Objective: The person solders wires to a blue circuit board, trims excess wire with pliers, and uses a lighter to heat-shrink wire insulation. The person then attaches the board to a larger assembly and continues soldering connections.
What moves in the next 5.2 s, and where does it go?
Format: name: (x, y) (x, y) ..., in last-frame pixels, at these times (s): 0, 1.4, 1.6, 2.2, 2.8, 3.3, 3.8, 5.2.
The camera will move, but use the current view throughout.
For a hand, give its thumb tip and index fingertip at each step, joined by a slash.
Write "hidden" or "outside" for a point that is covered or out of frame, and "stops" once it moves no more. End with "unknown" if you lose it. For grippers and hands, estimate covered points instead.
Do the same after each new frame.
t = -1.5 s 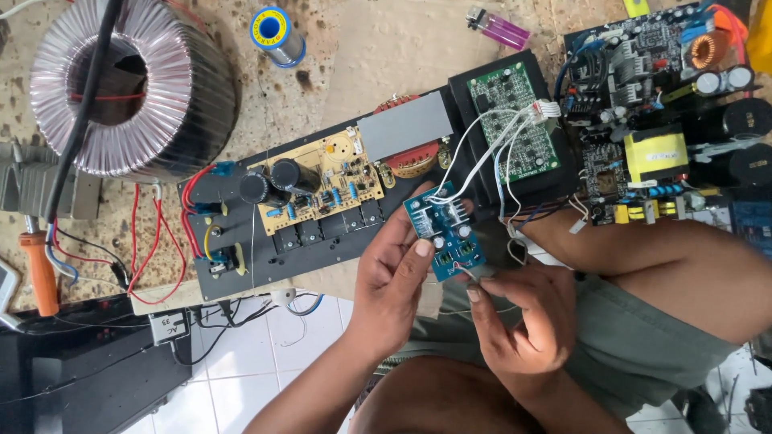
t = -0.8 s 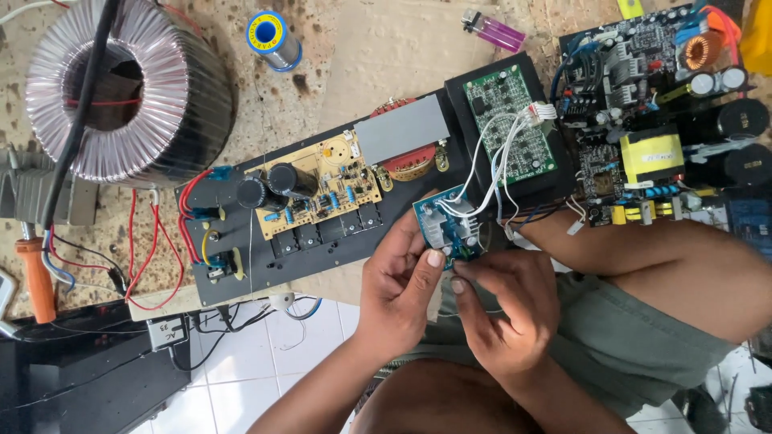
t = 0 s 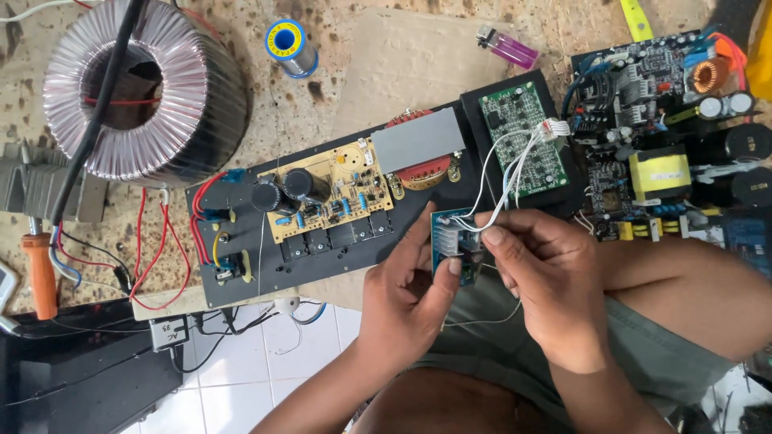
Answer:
small blue circuit board: (457, 245) (479, 283) (477, 277) (412, 234) (404, 230) stops
green-handled cutting pliers: hidden hidden hidden outside (693, 276) (505, 360) (332, 377) (301, 391)
thin off-white wire: (485, 321) (484, 370) (486, 368) (369, 281) (361, 298) (352, 304) (345, 312) (337, 324)
left hand: (453, 264)/(432, 207) (466, 309)/(465, 273) (460, 304)/(460, 279) (367, 297)/(383, 282) (352, 307)/(366, 284) (345, 316)/(337, 286) (336, 326)/(308, 290) (322, 350)/(326, 338)
right hand: (492, 234)/(478, 222) (527, 300)/(511, 263) (510, 287)/(516, 293) (570, 251)/(554, 230) unknown

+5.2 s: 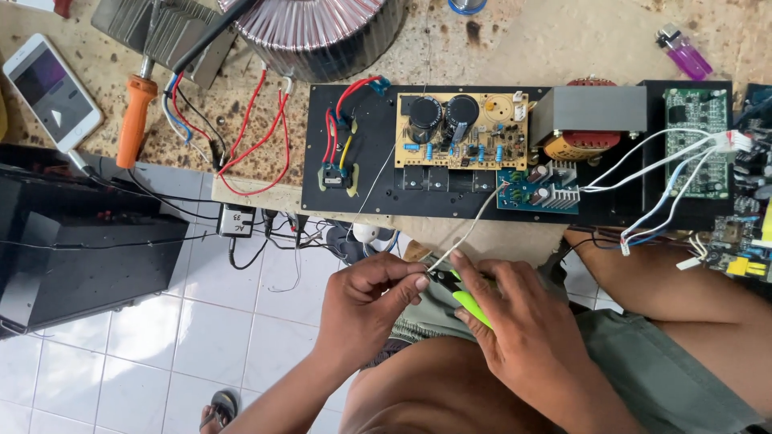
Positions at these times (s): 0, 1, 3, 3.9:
green-handled cutting pliers: (463, 299) (474, 311) hidden hidden
thin off-white wire: (439, 262) (499, 258) stops
left hand: (425, 280)/(428, 271) (395, 276)/(404, 282) (603, 326)/(586, 321) (504, 216)/(508, 206)
right hand: (460, 311)/(454, 255) (451, 314)/(444, 281) outside (600, 251)/(612, 219)

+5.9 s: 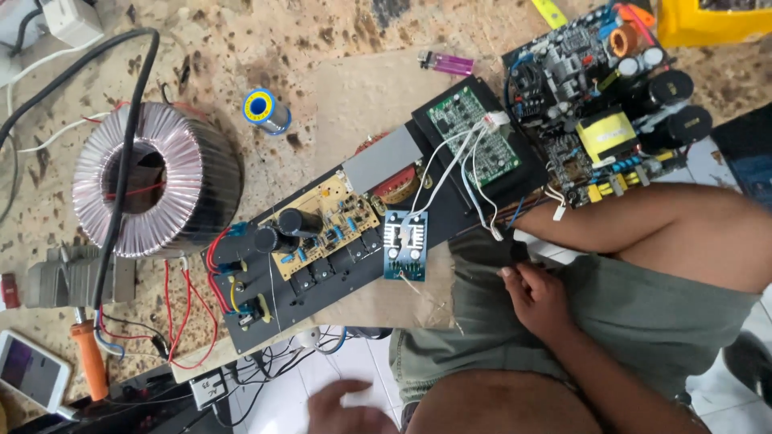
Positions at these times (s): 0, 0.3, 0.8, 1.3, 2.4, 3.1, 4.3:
purple lighter: (448, 63) (448, 63) (439, 61) (586, 164) (467, 311) stops
thin off-white wire: (432, 301) (432, 301) (432, 301) (463, 320) (452, 304) (444, 308) (446, 306)
left hand: (397, 418)/(389, 433) (446, 348)/(462, 318) (433, 321)/(444, 305) (422, 305)/(421, 287) (427, 306)/(423, 307) (420, 308)/(414, 313) (421, 307)/(417, 312)
right hand: (507, 273)/(520, 292) (574, 281)/(555, 268) (437, 83)/(428, 47) (577, 139)/(567, 178) (468, 291)/(458, 326) (471, 295)/(468, 313) (469, 296)/(453, 307)

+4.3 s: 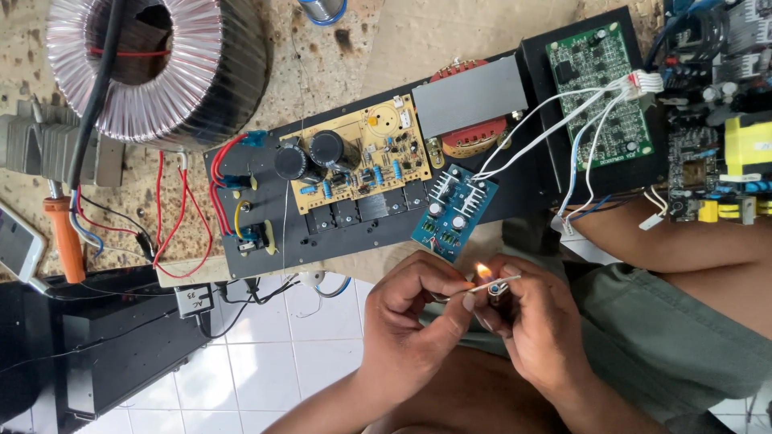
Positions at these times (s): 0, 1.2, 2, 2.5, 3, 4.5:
purple lighter: (498, 299) (500, 296) (503, 295) (535, 333) (521, 318) (509, 301)
thin off-white wire: (480, 287) (481, 286) (482, 286) (486, 290) (495, 297) (487, 286)
left hand: (471, 295)/(463, 299) (469, 294)/(462, 297) (472, 295)/(462, 299) (474, 296)/(469, 301) (489, 305)/(474, 310) (468, 289)/(471, 288)
right hand: (508, 282)/(486, 288) (509, 281)/(493, 298) (515, 279)/(501, 296) (514, 294)/(510, 278) (507, 313)/(509, 288) (513, 284)/(494, 289)

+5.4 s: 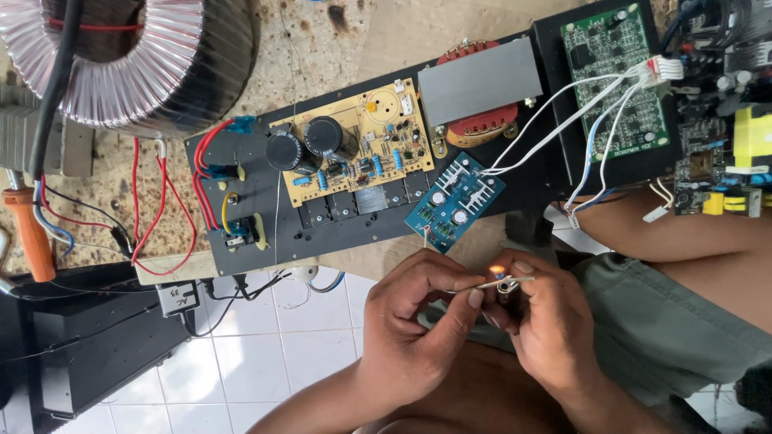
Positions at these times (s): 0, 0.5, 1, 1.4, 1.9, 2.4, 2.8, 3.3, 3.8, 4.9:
purple lighter: (508, 294) (508, 293) (561, 318) (549, 336) (531, 328) (535, 326) (626, 311) (543, 308) (512, 303) (501, 309)
thin off-white wire: (492, 283) (491, 284) (495, 286) (498, 288) (499, 292) (501, 301) (489, 285) (501, 291) (496, 292) (488, 296)
left hand: (477, 288)/(480, 287) (478, 290)/(480, 288) (477, 292)/(476, 289) (486, 296)/(482, 295) (497, 301)/(491, 294) (493, 303)/(492, 296) (468, 286)/(474, 292) (473, 293)/(468, 313) (478, 294)/(480, 311) (463, 292)/(473, 314)
right hand: (519, 276)/(496, 289) (520, 272)/(509, 295) (538, 309)/(550, 288) (522, 296)/(519, 277) (507, 311)/(518, 285) (517, 297)/(519, 294) (573, 296)/(561, 288) (497, 313)/(506, 336) (516, 285)/(502, 294) (510, 277)/(494, 302)

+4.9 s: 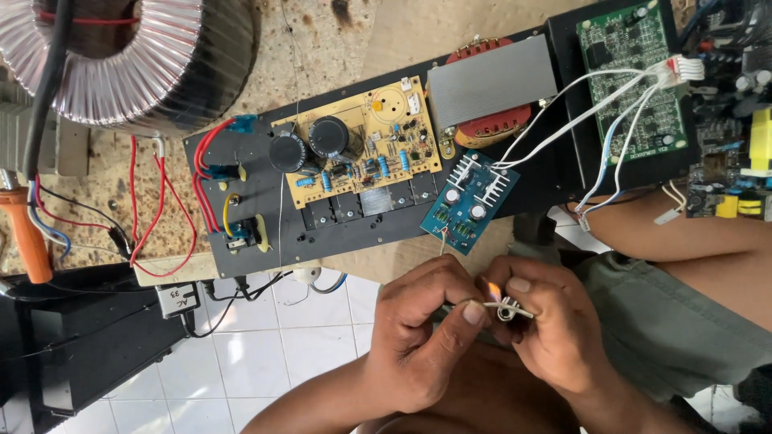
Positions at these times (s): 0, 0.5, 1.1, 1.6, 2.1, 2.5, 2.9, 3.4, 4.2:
purple lighter: (508, 313) (511, 315) (489, 330) (483, 339) (488, 344) (494, 343) (495, 306) (503, 303) (503, 304)
thin off-white wire: (499, 305) (501, 308) (469, 339) (469, 340) (472, 338) (475, 336) (486, 295) stops
left hand: (474, 301)/(483, 322) (479, 303)/(479, 326) (447, 323)/(451, 339) (451, 325)/(454, 337) (451, 326)/(449, 342) (456, 326)/(453, 339) (465, 304)/(474, 286) (474, 305)/(478, 280) (476, 309)/(477, 283)
right hand: (518, 281)/(501, 306) (516, 285)/(496, 311) (489, 301)/(479, 332) (489, 312)/(477, 337) (493, 311)/(480, 345) (501, 308)/(485, 341) (506, 287)/(484, 301) (480, 302)/(497, 308) (509, 280)/(496, 303)

